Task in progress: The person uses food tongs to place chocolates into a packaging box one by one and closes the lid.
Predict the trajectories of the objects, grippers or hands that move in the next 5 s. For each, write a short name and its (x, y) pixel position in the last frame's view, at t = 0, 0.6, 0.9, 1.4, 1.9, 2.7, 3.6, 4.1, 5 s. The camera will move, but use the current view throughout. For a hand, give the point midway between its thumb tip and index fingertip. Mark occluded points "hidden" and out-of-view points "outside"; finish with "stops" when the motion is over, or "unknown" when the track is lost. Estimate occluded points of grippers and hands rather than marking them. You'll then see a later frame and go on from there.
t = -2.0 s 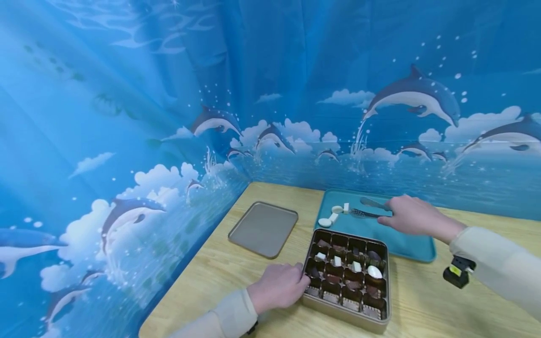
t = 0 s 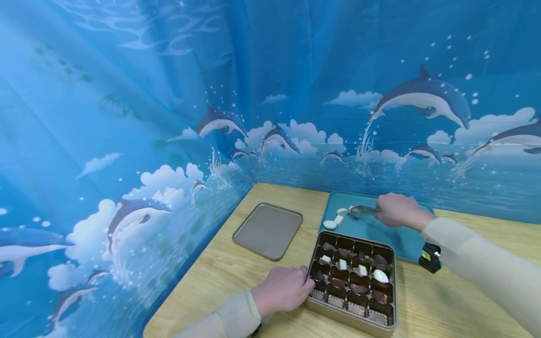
metal food tongs: (370, 211) (385, 221) (397, 236) (413, 277) (413, 301) (404, 302) (343, 281) (355, 259) (361, 217)
white chocolate block: (352, 209) (358, 217) (366, 231) (373, 271) (373, 296) (366, 298) (314, 282) (317, 293) (317, 293)
right hand: (376, 218) (389, 225) (403, 242) (420, 283) (420, 307) (409, 307) (348, 288) (357, 263) (363, 222)

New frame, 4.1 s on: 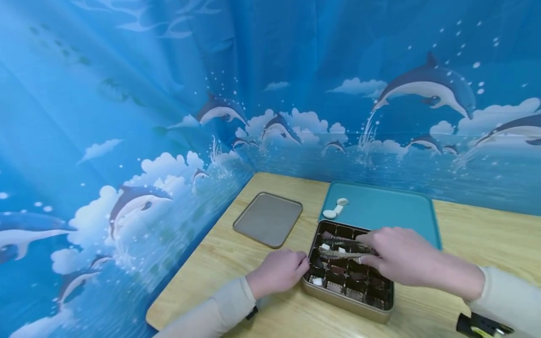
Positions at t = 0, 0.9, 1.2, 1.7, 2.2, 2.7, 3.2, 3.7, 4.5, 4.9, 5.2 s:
metal food tongs: (355, 248) (362, 208) (361, 209) (361, 209) (365, 210) (379, 224) (378, 264) (371, 277) (373, 217) (367, 202) (365, 201)
white rectangular chocolate: (338, 208) (338, 208) (338, 208) (339, 209) (342, 210) (346, 222) (341, 264) (335, 278) (332, 285) stops
right hand: (357, 252) (363, 212) (362, 212) (361, 213) (367, 214) (380, 227) (381, 266) (374, 280) (374, 218) (369, 206) (367, 203)

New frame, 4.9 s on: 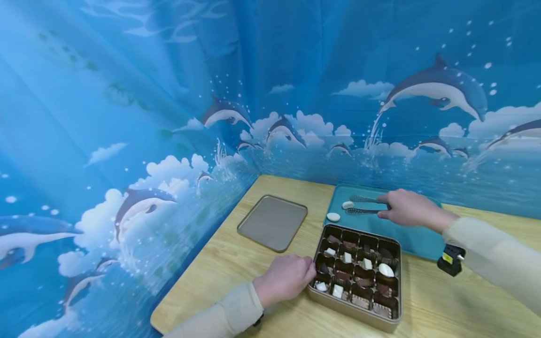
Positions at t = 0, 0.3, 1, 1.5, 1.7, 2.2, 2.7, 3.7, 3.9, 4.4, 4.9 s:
metal food tongs: (374, 206) (372, 205) (368, 205) (372, 207) (376, 211) (392, 233) (402, 272) (386, 246) (379, 229) (367, 209) (357, 210)
white oval chocolate: (348, 205) (348, 205) (346, 206) (346, 207) (346, 212) (354, 231) (361, 272) (357, 298) stops
right hand: (376, 210) (374, 207) (370, 209) (374, 210) (377, 214) (394, 236) (408, 276) (388, 249) (381, 230) (367, 211) (359, 212)

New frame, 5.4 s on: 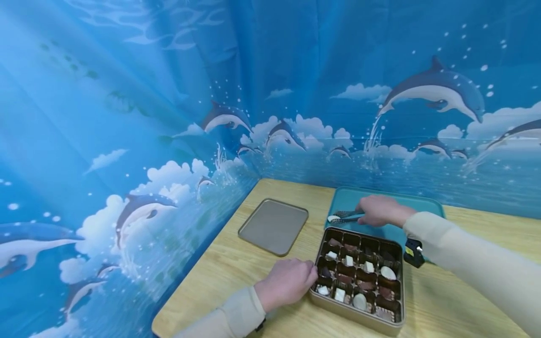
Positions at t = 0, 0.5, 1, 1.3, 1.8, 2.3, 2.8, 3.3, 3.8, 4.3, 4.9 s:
metal food tongs: (354, 216) (357, 216) (374, 221) (395, 239) (426, 285) (435, 305) (435, 264) (428, 232) (425, 233) (423, 235) (425, 238)
white oval chocolate: (333, 219) (335, 218) (344, 220) (359, 239) (384, 282) (386, 304) (385, 313) stops
left hand: (311, 277) (311, 276) (312, 277) (312, 277) (312, 277) (311, 276) (311, 276) (311, 276) (311, 276) (311, 275) (278, 228)
right hand: (355, 219) (358, 220) (375, 222) (397, 243) (432, 289) (436, 309) (436, 265) (434, 238) (431, 239) (430, 241) (425, 250)

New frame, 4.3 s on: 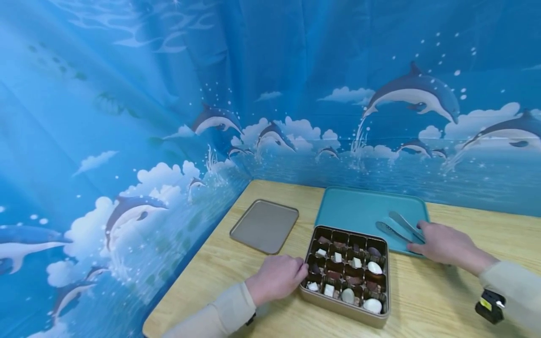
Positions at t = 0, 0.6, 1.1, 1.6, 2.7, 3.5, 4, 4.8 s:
metal food tongs: (407, 231) (429, 234) stops
square gold tin lid: (265, 226) (265, 226) (267, 228) (266, 227) (284, 199) (340, 197) (356, 238) (354, 265)
left hand: (301, 272) (269, 227) (245, 220) (240, 225) (256, 190) (296, 208) (312, 238) (321, 280)
right hand: (414, 236) (409, 244) (412, 257) (413, 259) (393, 257) (382, 206) (393, 217) (386, 232)

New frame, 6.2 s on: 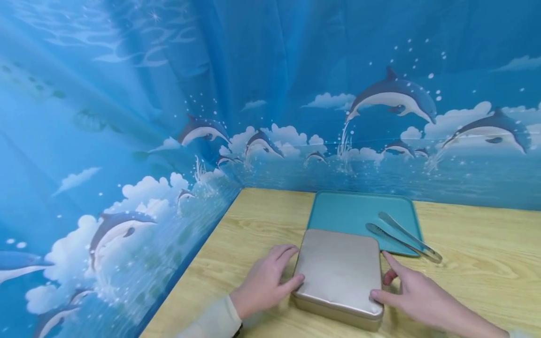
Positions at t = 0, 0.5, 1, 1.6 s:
left hand: (301, 264) (303, 270) (303, 271) (313, 249)
right hand: (377, 270) (375, 281) (375, 281) (368, 255)

